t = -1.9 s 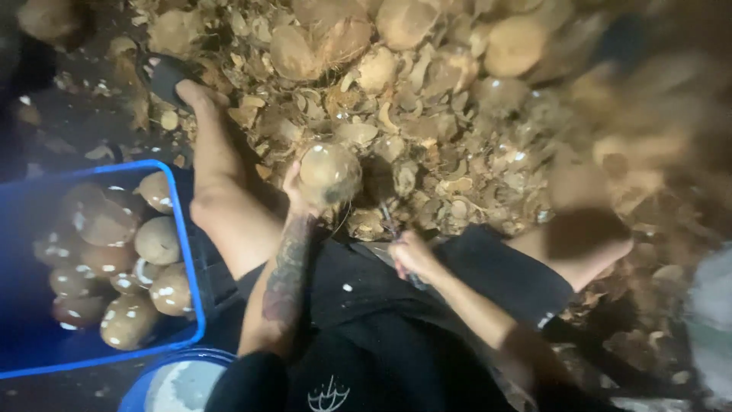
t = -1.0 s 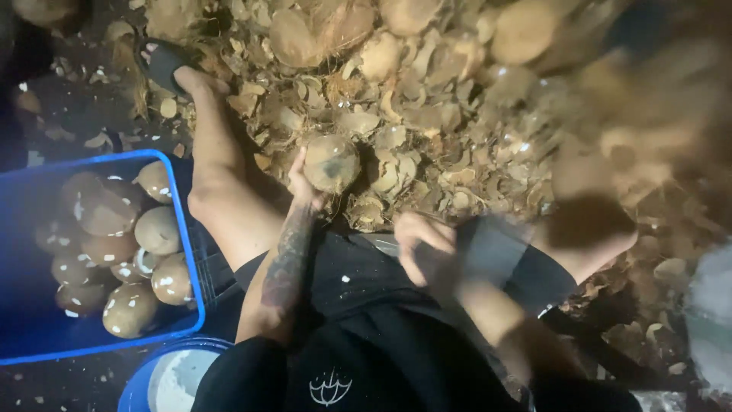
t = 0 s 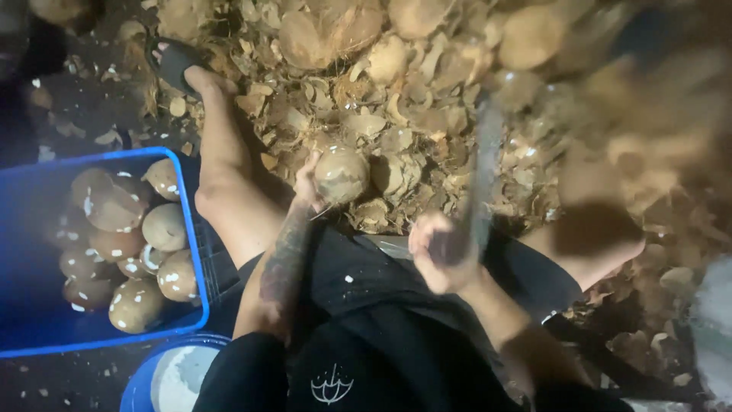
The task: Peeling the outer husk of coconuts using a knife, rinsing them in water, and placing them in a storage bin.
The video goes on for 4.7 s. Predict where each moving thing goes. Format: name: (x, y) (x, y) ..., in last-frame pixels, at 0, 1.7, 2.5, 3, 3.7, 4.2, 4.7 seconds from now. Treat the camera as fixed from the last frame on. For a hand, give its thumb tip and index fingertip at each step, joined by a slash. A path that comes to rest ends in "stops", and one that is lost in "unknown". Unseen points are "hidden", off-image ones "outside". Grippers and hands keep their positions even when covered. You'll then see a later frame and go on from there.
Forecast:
large curved knife: (478, 195) (389, 213) (379, 208) (374, 220) (418, 221) (409, 193) (395, 207)
right hand: (409, 244)/(417, 249) (395, 242)/(397, 249) (387, 258)/(391, 259) (392, 286)/(394, 283) (404, 257)/(408, 249) (401, 236)/(407, 244) (401, 247)/(405, 252)

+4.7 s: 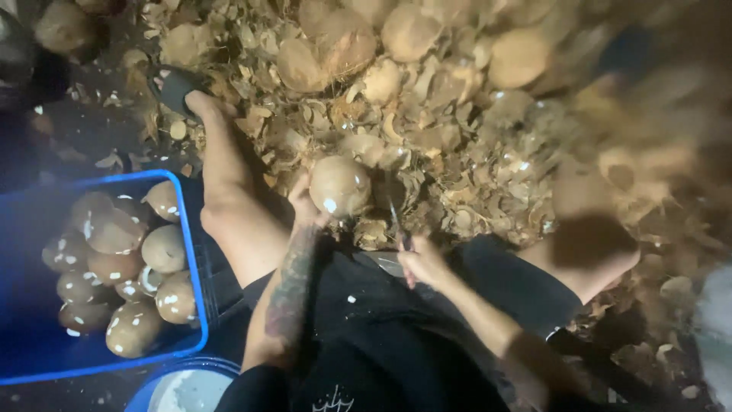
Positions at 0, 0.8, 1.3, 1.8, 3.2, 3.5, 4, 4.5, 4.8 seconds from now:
brown coconut: (340, 187) (350, 179) (348, 204) (352, 190) (340, 185) (332, 184) (241, 153) outside outside
large curved knife: (396, 217) (379, 215) (394, 214) (396, 219) (434, 202) (386, 235) (361, 192) outside outside
left hand: (305, 165)/(330, 155) (325, 173)/(343, 159) (313, 179)/(351, 160) (329, 162)/(344, 168) (316, 160)/(330, 167) (307, 162)/(327, 161) (198, 157)/(219, 138) outside outside
right hand: (402, 257)/(406, 263) (382, 274)/(386, 278) (396, 300)/(405, 285) (404, 263)/(407, 268) (404, 255)/(410, 261) (392, 258)/(398, 264) (377, 260)/(377, 262) outside outside

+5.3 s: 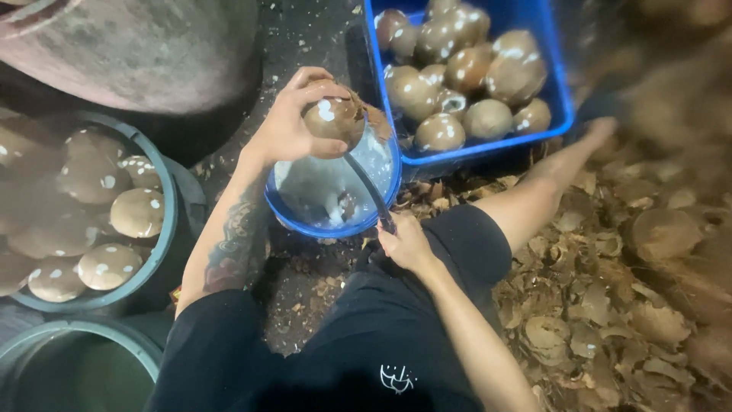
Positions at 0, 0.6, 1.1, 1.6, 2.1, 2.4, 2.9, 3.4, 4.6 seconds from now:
brown coconut: (334, 119) (332, 120) (332, 114) (356, 134) (558, 207) (584, 314) (571, 314) (569, 320) (562, 329)
large curved knife: (368, 189) (369, 195) (369, 190) (380, 187) (615, 411) outside outside outside outside
left hand: (340, 152)/(347, 101) (337, 158)/(344, 105) (341, 154)/(346, 99) (359, 127)/(362, 96) (558, 157)/(571, 178) (609, 285)/(606, 308) (587, 284)/(582, 301) (599, 290)/(591, 307) (591, 297)/(583, 320)
right hand: (382, 234)/(382, 237) (383, 239)/(380, 234) (383, 237)/(382, 235) (392, 244)/(391, 247) (529, 388)/(548, 394) outside outside outside outside

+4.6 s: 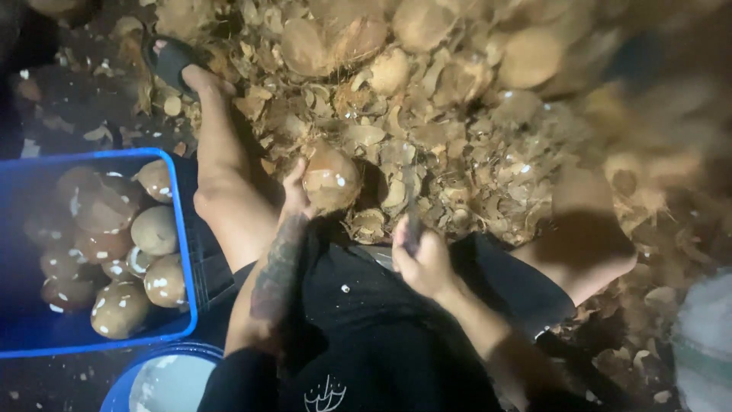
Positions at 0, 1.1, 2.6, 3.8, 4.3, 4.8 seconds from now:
brown coconut: (332, 180) (337, 173) (340, 179) (349, 192) stops
large curved knife: (412, 200) (469, 287) (392, 208) (411, 208) (394, 215) (384, 219)
left hand: (299, 154)/(326, 158) (309, 156)/(329, 150) (326, 150)/(337, 151) (339, 175)/(357, 160) (323, 186)/(356, 163) (336, 174)/(349, 155)
right hand: (391, 246)/(393, 261) (390, 249)/(395, 254) (385, 266)/(391, 264) (405, 260)/(405, 263) (408, 260)/(414, 261) (397, 261)/(397, 261)

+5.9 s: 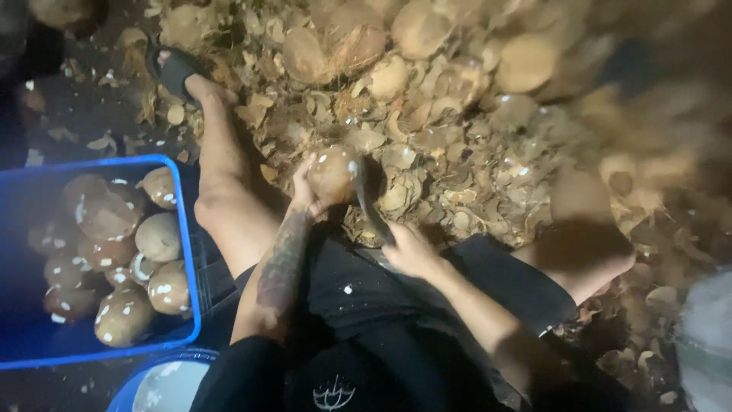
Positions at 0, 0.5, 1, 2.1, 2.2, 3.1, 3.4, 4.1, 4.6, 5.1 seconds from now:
brown coconut: (335, 174) (339, 184) (332, 176) (343, 179) (339, 177) (340, 171) (363, 235) (367, 212) (346, 189) (341, 179)
large curved knife: (371, 209) (385, 205) (419, 202) (453, 268) (379, 214) (380, 206) (417, 225) (543, 212) (607, 360) (438, 211)
left hand: (316, 151)/(336, 158) (320, 156)/(337, 163) (323, 160)/(332, 160) (321, 153)/(337, 158) (323, 156)/(337, 160) (316, 156)/(335, 153) (352, 222)/(379, 205) (345, 184)/(364, 183) (321, 167)/(346, 171) (312, 155)/(339, 162)
right hand: (391, 249)/(396, 251) (397, 261)/(406, 262) (399, 274)/(404, 264) (388, 257)/(393, 239) (385, 255)/(391, 243) (398, 258)/(399, 263) (401, 254)/(404, 259) (440, 278)/(456, 277) (419, 285)/(426, 276) (407, 268)/(413, 285)

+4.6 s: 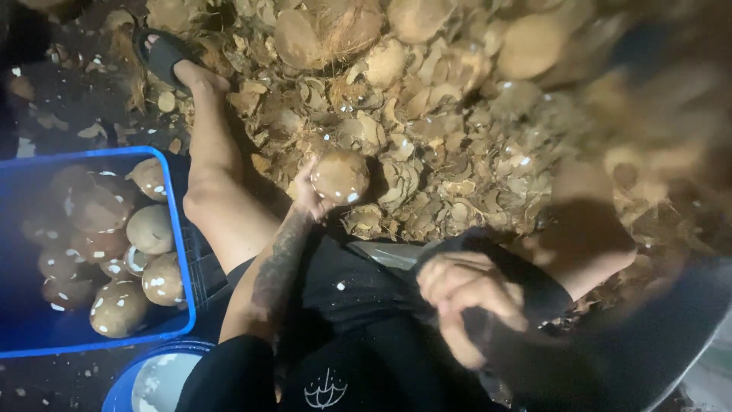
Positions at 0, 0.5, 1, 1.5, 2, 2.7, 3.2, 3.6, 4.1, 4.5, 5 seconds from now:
brown coconut: (340, 177) (334, 168) (339, 177) (344, 176) (348, 180) (350, 175) (348, 172) (338, 157) (342, 173) (343, 170) (330, 173)
large curved knife: (606, 355) (433, 201) (379, 207) (466, 175) (400, 206) (391, 190) (384, 198) (374, 192) (361, 214) (387, 186) (423, 159)
left hand: (313, 155)/(340, 159) (304, 143)/(331, 150) (310, 150)/(334, 154) (318, 159)/(338, 157) (337, 151)/(347, 150) (344, 147)/(351, 142) (332, 146)/(344, 140) (303, 139)/(324, 140) (319, 143)/(339, 150) (316, 146)/(335, 149) (304, 149)/(312, 144)
right hand: (413, 279)/(420, 270) (402, 260)/(408, 278) (381, 254)/(384, 254) (406, 237)/(415, 238) (399, 248)/(405, 256) (403, 238)/(403, 231) (404, 242)/(406, 217) (392, 236)/(394, 218) (391, 242)/(392, 219) (397, 215)/(399, 209) (411, 193)/(420, 197)

